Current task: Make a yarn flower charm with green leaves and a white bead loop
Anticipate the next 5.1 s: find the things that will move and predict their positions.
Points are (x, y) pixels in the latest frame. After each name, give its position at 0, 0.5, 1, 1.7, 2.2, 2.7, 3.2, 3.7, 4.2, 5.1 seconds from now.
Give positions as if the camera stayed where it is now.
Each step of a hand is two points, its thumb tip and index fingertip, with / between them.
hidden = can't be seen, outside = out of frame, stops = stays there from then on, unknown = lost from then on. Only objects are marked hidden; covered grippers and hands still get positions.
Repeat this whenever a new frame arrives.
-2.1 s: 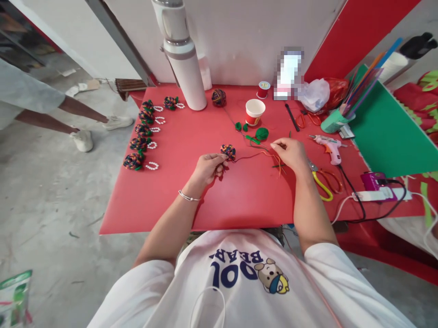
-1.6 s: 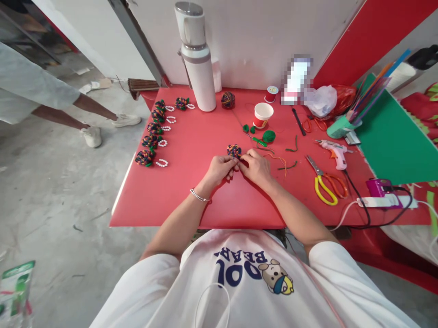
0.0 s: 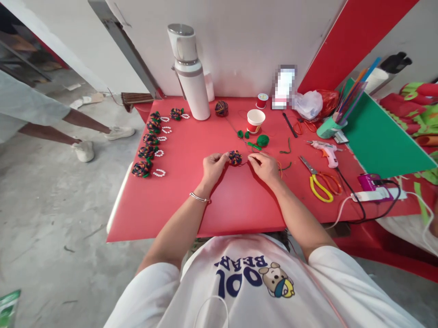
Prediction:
green yarn leaf: (247, 136) (247, 136) (247, 136) (245, 135) (239, 168) (241, 171) stops
green yarn leaf: (240, 134) (240, 134) (240, 134) (240, 134) (240, 134) (238, 134) (230, 171) stops
red and white paper cup: (255, 121) (255, 121) (255, 121) (255, 121) (255, 121) (255, 121) (255, 121) (255, 120) (252, 130) (237, 132)
right hand: (249, 156)/(246, 157) (248, 157)/(245, 157) (248, 156)/(245, 156) (246, 134)/(244, 133) (239, 168)/(239, 170) (240, 131)/(237, 132) (233, 172)/(230, 174) (253, 130)/(261, 105) (250, 136)/(249, 113) (234, 141)/(237, 114)

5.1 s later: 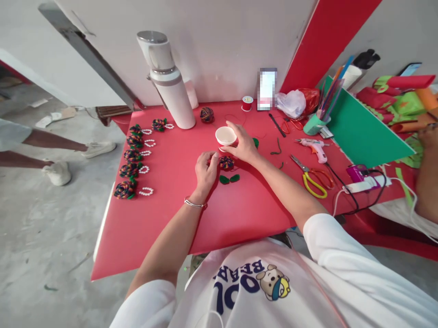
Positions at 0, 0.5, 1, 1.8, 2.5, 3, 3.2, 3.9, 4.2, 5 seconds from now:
multicolored yarn flower: (227, 163) (227, 163) (231, 163) (249, 159) stops
green yarn leaf: (235, 178) (235, 178) (235, 178) (242, 175) (250, 172) stops
thin red thread: hidden hidden hidden (264, 139) (281, 174) (276, 174) (272, 172) (267, 171) (268, 173) (266, 176)
left hand: (216, 154)/(219, 157) (222, 156)/(224, 158) (240, 178)/(237, 161) (253, 162)/(250, 157) (291, 179)/(285, 177) (275, 172)/(269, 175) (276, 172)/(268, 175) (273, 174)/(267, 176) (271, 173)/(260, 181) (267, 171)/(256, 185)
right hand: (224, 148)/(224, 121) (262, 152)/(259, 146) (260, 158)/(257, 157) (262, 135)/(263, 138) (279, 177)/(279, 178) (288, 167)/(277, 169) (274, 174)/(271, 171) (269, 171)/(266, 170) (267, 172)/(265, 176) (310, 158)/(321, 153)

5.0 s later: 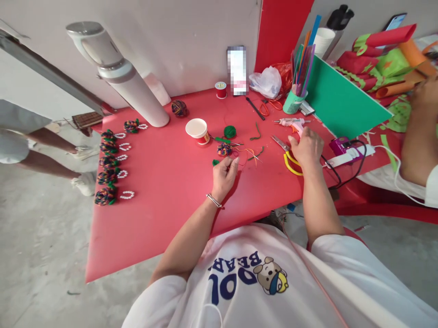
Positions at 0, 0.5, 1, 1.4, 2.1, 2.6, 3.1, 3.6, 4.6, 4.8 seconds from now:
red and white paper cup: (198, 131) (198, 131) (198, 131) (198, 130) (230, 143) (220, 159) (216, 155) (218, 155) (216, 164) (213, 164)
handful of white beads: hidden hidden hidden hidden hidden hidden (202, 161) (192, 160) (184, 163) (179, 164)
left hand: (240, 157)/(233, 173) (243, 158)/(234, 174) (224, 150)/(222, 165) (207, 129)/(194, 123) (217, 126)/(220, 124) (195, 149)/(203, 149) (188, 148)/(197, 150) (175, 147)/(188, 147) (167, 154)/(172, 158) (161, 155)/(168, 163)
right hand: (291, 137)/(301, 131) (284, 135)/(286, 125) (224, 159)/(222, 159) (229, 146)/(227, 148) (222, 156)/(226, 126) (228, 161)/(212, 152) (225, 159)/(212, 147) (223, 162)/(217, 145) (212, 177)/(214, 154) (208, 176)/(212, 156)

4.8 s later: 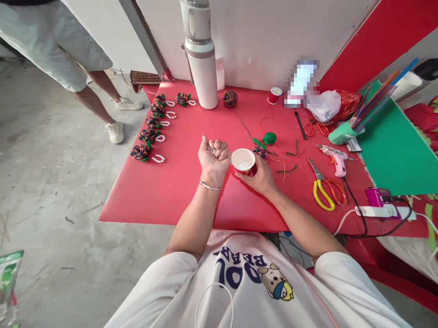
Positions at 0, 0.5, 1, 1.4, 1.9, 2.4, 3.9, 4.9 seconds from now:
multicolored yarn flower: (259, 153) (263, 134) stops
red and white paper cup: (244, 163) (243, 135) (242, 129) (242, 129) (239, 127) (236, 129) stops
handful of white beads: (215, 151) (225, 161) hidden hidden hidden hidden (260, 147) (260, 147)
thin red thread: hidden hidden hidden hidden hidden hidden (310, 156) (273, 159)
small green yarn ball: (270, 138) (274, 130) stops
green-handled crochet hook: (259, 143) (262, 128) stops
left hand: (204, 136)/(210, 147) (220, 143)/(225, 154) (268, 152)/(261, 156) (267, 145)/(265, 149) unknown
right hand: (235, 173)/(245, 155) (235, 144)/(247, 131) (275, 150)/(275, 143) (271, 158)/(271, 160) (238, 136)/(238, 112) (258, 134)/(259, 122) (339, 147)/(333, 140) (278, 155)/(277, 160)

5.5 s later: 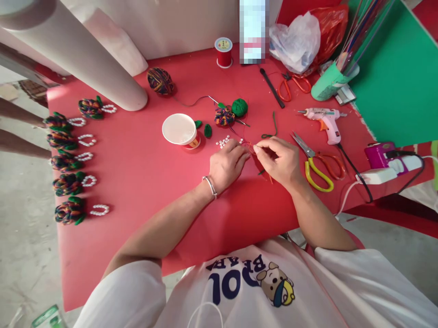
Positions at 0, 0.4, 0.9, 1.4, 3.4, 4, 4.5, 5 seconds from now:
thin red thread: (252, 148) (248, 151) (248, 151) (245, 153) (238, 157) stops
left hand: (251, 153)/(249, 156) (243, 148)/(241, 152) (246, 148)/(243, 152) (246, 152)/(240, 159) (233, 154)/(228, 155) (234, 159)/(228, 156) (239, 161)/(231, 159) (238, 157)/(231, 161)
right hand: (255, 147)/(254, 152) (250, 155)/(251, 160) (251, 155)/(249, 160) (248, 158)/(241, 154) (241, 158)/(241, 162) (238, 163)/(238, 165) (238, 161)/(238, 164) (244, 162)/(237, 159)

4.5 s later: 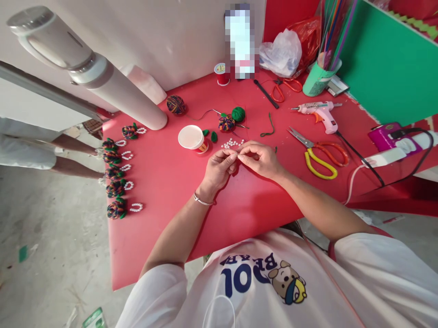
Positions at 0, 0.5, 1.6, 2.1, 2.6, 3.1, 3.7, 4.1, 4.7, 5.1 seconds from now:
thin red thread: (237, 154) (239, 153) (266, 136) (250, 143) (246, 146) stops
left hand: (238, 155)/(233, 156) (237, 152)/(234, 158) (254, 153)/(257, 151) (244, 141)/(240, 146) (244, 139)/(241, 146) (246, 143)/(243, 149) (248, 143)/(244, 150) (248, 141)/(243, 152) (247, 138)/(243, 150) (245, 138)/(243, 149)
right hand: (238, 156)/(239, 160) (245, 158)/(239, 156) (268, 122)/(267, 127) (250, 142)/(252, 146) (248, 149)/(250, 153) (249, 149)/(251, 154) (248, 149)/(250, 153) (245, 147)/(248, 151) (247, 147)/(244, 148) (249, 146)/(245, 147)

